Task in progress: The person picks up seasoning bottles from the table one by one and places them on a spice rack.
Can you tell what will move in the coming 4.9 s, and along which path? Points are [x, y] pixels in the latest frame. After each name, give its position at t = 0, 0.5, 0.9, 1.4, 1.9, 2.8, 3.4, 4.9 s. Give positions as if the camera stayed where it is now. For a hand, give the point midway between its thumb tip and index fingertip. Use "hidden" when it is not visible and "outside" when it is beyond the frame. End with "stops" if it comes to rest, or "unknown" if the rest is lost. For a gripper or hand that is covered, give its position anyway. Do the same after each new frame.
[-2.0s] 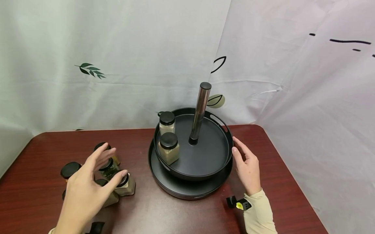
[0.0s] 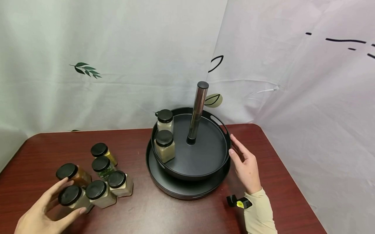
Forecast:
black-lidded jar of beige seasoning: [76, 199] [76, 199] [76, 199] [75, 198] [75, 198] [67, 202] [61, 202] [60, 188]
left hand: [69, 192] [73, 198] [74, 202] [77, 200] [76, 201] [65, 200] [64, 200] [61, 186]

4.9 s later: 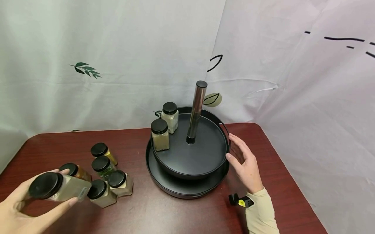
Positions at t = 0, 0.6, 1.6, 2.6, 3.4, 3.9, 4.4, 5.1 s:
black-lidded jar of beige seasoning: [61, 187] [77, 179] [106, 164] [134, 157] [151, 152] [160, 149] [166, 149] [170, 152]
left hand: [62, 185] [79, 178] [108, 164] [135, 159] [151, 153] [161, 150] [167, 150] [170, 154]

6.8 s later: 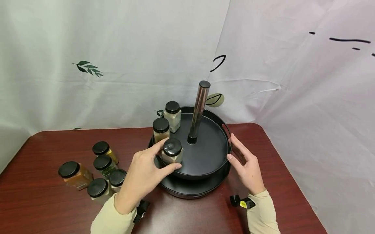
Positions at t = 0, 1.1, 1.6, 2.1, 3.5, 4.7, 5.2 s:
left hand: [171, 153] [142, 153] [123, 149] [94, 147] [62, 156] [74, 168] [75, 171]

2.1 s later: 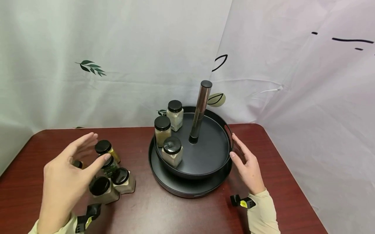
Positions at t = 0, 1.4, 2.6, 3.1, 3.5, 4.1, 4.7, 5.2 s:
black-lidded jar of orange seasoning: [77, 165] [77, 165] [77, 165] [78, 172] [78, 172] [78, 172] [74, 170] [69, 165]
left hand: [96, 146] [65, 154] [76, 167] [77, 169] [78, 172] [72, 172] [69, 170] [65, 166]

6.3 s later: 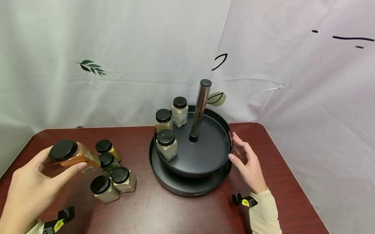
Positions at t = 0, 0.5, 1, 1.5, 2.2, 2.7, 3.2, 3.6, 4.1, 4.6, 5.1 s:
black-lidded jar of orange seasoning: [76, 155] [90, 155] [108, 158] [125, 160] [152, 162] [170, 161] [184, 158] [190, 157] [193, 156] stops
left hand: [71, 157] [87, 158] [105, 160] [124, 164] [153, 165] [170, 163] [185, 159] [191, 158] [193, 157] [193, 156] [192, 154]

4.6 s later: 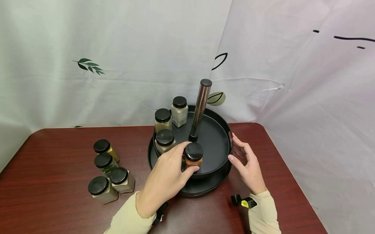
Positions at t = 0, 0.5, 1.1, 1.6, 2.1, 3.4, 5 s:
left hand: [193, 157] [192, 155] [190, 157] [177, 160] [163, 158] [114, 149] [82, 148]

